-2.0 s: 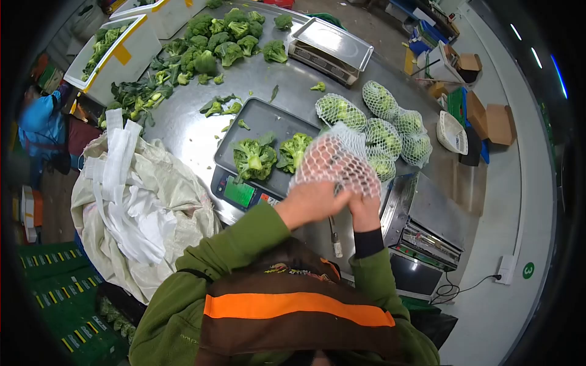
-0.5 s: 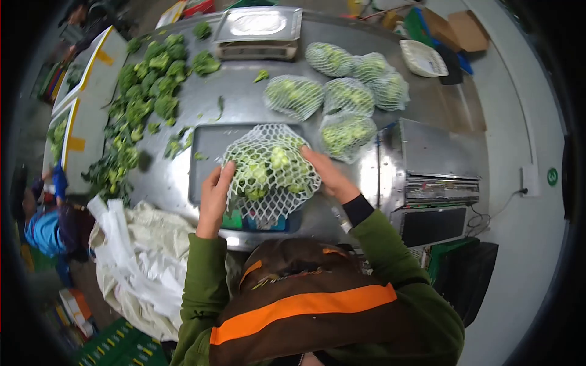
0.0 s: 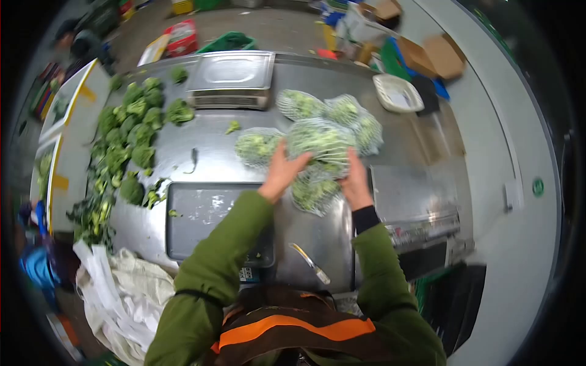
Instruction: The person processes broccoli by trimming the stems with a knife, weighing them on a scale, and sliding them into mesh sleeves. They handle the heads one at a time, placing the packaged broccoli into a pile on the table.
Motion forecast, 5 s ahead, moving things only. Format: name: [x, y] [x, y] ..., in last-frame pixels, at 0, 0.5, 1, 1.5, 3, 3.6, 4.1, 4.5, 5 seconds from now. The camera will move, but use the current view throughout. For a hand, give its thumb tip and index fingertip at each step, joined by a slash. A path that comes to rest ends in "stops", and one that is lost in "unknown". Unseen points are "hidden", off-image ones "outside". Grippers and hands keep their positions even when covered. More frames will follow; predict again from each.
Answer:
white foam mesh sleeve: [320, 145] [338, 119] stops
broccoli head: [132, 190] [132, 190] [132, 188] [130, 189] [235, 206] [235, 219] [240, 233] [229, 231] [252, 211]
broccoli head: [179, 112] [179, 112] [179, 112] [179, 112] [173, 126] [161, 229] [184, 238] [202, 241] [192, 242]
left hand: [311, 154]/[296, 139] [203, 152]/[193, 144] [136, 197]/[130, 175] [116, 197]/[129, 187] [162, 132]/[162, 124] [160, 227]/[178, 224] [171, 244]/[183, 246] [186, 236]/[191, 235] [182, 236]/[177, 226]
right hand: [352, 151]/[342, 150] [356, 148]/[350, 148] [340, 183]/[336, 180] [291, 183]/[290, 181] [237, 220]/[235, 193] [242, 219]/[233, 221] [249, 229]/[230, 240] [241, 238]/[217, 223] [262, 218]/[248, 213]

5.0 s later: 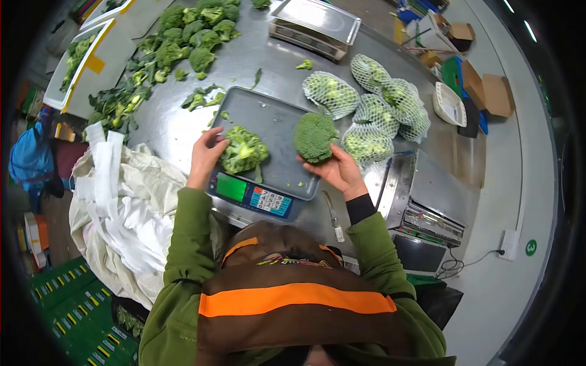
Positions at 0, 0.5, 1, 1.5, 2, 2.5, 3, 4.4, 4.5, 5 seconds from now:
white foam mesh sleeve: hidden hidden hidden [98, 220] [117, 188] [250, 130] [269, 135] [336, 149] [336, 144] [254, 137]
broccoli head: [315, 137] [303, 145] [257, 162] [268, 165] [281, 167] stops
left hand: [226, 141]/[222, 131] [217, 146]/[212, 136] [171, 166]/[164, 156] [103, 231]/[96, 232] [117, 192]/[113, 195] [214, 176]/[229, 164] [229, 174]/[241, 153] [374, 197]/[365, 188] [344, 195]/[342, 181] [221, 141]/[217, 133]
right hand: [328, 145]/[310, 138] [314, 149]/[315, 128] [280, 160]/[264, 131] [288, 155]/[284, 135] [265, 176]/[261, 165] [240, 170]/[242, 154] [254, 178]/[249, 170] [331, 184]/[334, 160] [336, 167]/[339, 145] [276, 148]/[279, 151]

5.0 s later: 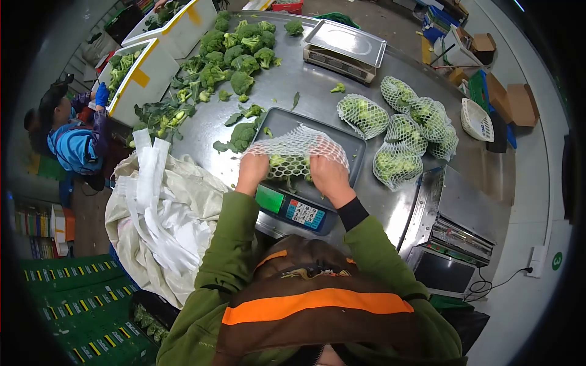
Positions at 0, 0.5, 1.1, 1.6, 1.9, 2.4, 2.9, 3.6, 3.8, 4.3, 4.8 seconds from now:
white foam mesh sleeve: [295, 153] [304, 181] [321, 173] [408, 123] [397, 136] stops
broccoli head: [309, 167] [324, 181] [369, 163] hidden hidden hidden hidden hidden hidden hidden hidden
broccoli head: [279, 164] [288, 183] [314, 176] hidden hidden hidden hidden hidden hidden hidden hidden
leafy broccoli head: [243, 136] [243, 136] [243, 136] [243, 136] [243, 136] [241, 132] [235, 131] [274, 135] [269, 148] [267, 129] [291, 152]
left hand: [265, 153]/[261, 147] [281, 156]/[288, 159] [311, 174]/[301, 165] [401, 113]/[383, 109] [354, 108]/[346, 101] [250, 139]/[229, 127] [228, 136]/[232, 127] [267, 146]/[250, 116] [269, 145]/[266, 135] [268, 148]/[264, 142] [212, 110]/[190, 104]
right hand: [314, 161]/[317, 165] [328, 155]/[327, 165] [341, 171]/[345, 158] [432, 133]/[431, 132] [416, 146]/[427, 143] [414, 144]/[419, 139] [279, 145]/[280, 134] [300, 129]/[295, 135] [288, 139]/[286, 143] [278, 149]/[284, 137] [295, 164]/[303, 152]

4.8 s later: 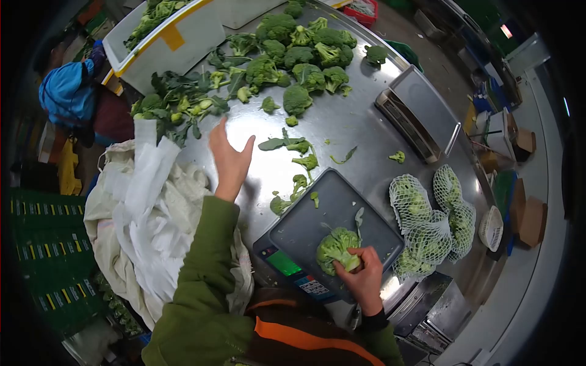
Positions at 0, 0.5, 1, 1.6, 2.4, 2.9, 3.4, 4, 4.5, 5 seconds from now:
white foam mesh sleeve: hidden hidden hidden hidden [186, 272] [298, 275] [164, 226] [178, 268] [209, 227] [288, 247]
leafy broccoli head: [339, 251] [341, 249] [363, 253] [340, 266] [350, 268] stops
broccoli head: [297, 100] [303, 99] [311, 199] [309, 249] stops
left hand: [255, 139]/[227, 117] [309, 101]/[291, 86] [305, 209]/[306, 183] [272, 274]/[249, 246] [207, 323]/[198, 329] [293, 352]/[276, 325] [175, 290]/[178, 269] [164, 286]/[158, 280] [176, 270]/[188, 271] [273, 307]/[276, 282]
right hand: [337, 264]/[351, 254] [340, 261]/[353, 252] [365, 260]/[377, 251] [342, 287]/[358, 261] [285, 324]/[282, 307] [297, 318]/[297, 315] [183, 295]/[186, 290] [179, 325]/[177, 320] [209, 283]/[200, 268] [316, 283]/[318, 272]

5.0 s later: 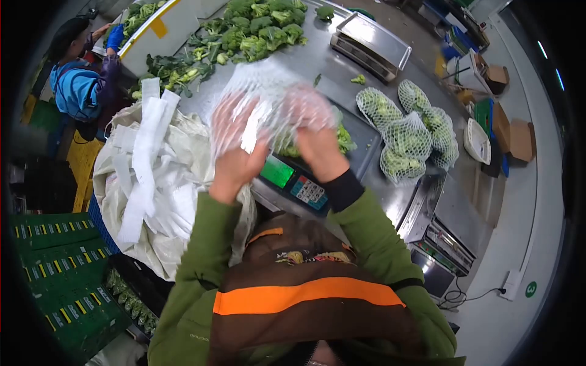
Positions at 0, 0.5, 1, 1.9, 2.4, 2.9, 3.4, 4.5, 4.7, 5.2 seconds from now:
white foam mesh sleeve: [267, 105] [311, 130] [311, 156] [397, 207] [401, 198] stops
leafy broccoli head: [341, 139] [341, 139] [331, 162] [397, 216] hidden hidden hidden hidden hidden hidden
broccoli head: [291, 145] [291, 145] [297, 155] [408, 198] hidden hidden hidden hidden hidden hidden
broccoli head: hidden hidden hidden hidden [294, 33] [294, 33] [294, 31] [345, 93] [352, 113] [342, 124]
broccoli head: hidden hidden hidden hidden [251, 47] [251, 47] [251, 47] [251, 47] [248, 48] [246, 59]
left hand: [259, 137]/[259, 117] [284, 125]/[284, 122] [290, 123]/[294, 130] [406, 195]/[402, 177] [364, 143]/[364, 139] [251, 79]/[246, 75] [299, 31]/[296, 21] [304, 63]/[302, 60] [244, 37]/[234, 43] [240, 56]/[233, 59]
right hand: [292, 116]/[288, 97] [345, 138]/[346, 137] [339, 140]/[333, 144] [407, 224]/[398, 214] [361, 230]/[369, 226] [342, 230]/[343, 221] [369, 179]/[369, 180] [341, 89]/[352, 77] [351, 103]/[359, 96] [344, 121]/[353, 104]

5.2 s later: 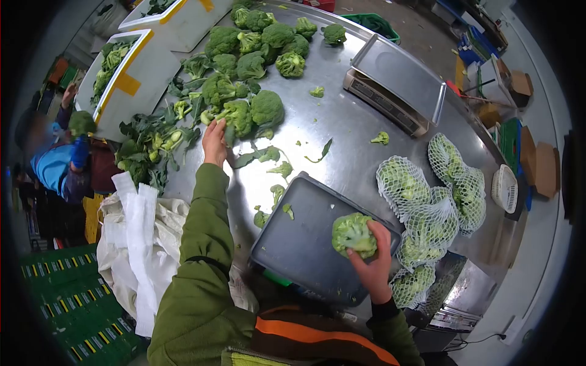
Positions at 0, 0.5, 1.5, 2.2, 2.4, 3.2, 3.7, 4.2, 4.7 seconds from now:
broccoli head: [234, 118] [275, 210] [308, 248] [204, 257] [178, 255] [185, 271] [200, 275] [208, 271] [213, 270]
small curved knife: hidden hidden [375, 322] [274, 276] [239, 248] [233, 285] [237, 278] [246, 274] [246, 269]
left hand: [224, 120]/[218, 121] [259, 232]/[249, 216] [307, 260]/[291, 223] [207, 289]/[177, 257] [185, 282]/[150, 259] [199, 294]/[151, 287] [215, 297]/[166, 294] [227, 296]/[181, 288] [227, 291]/[185, 287]
right hand: [354, 250]/[370, 222] [371, 310]/[382, 300] [367, 335]/[374, 327] [271, 313]/[270, 307] [253, 288]/[247, 284] [236, 338]/[235, 329] [238, 329]/[244, 323] [243, 325]/[246, 317] [251, 318]/[256, 316]

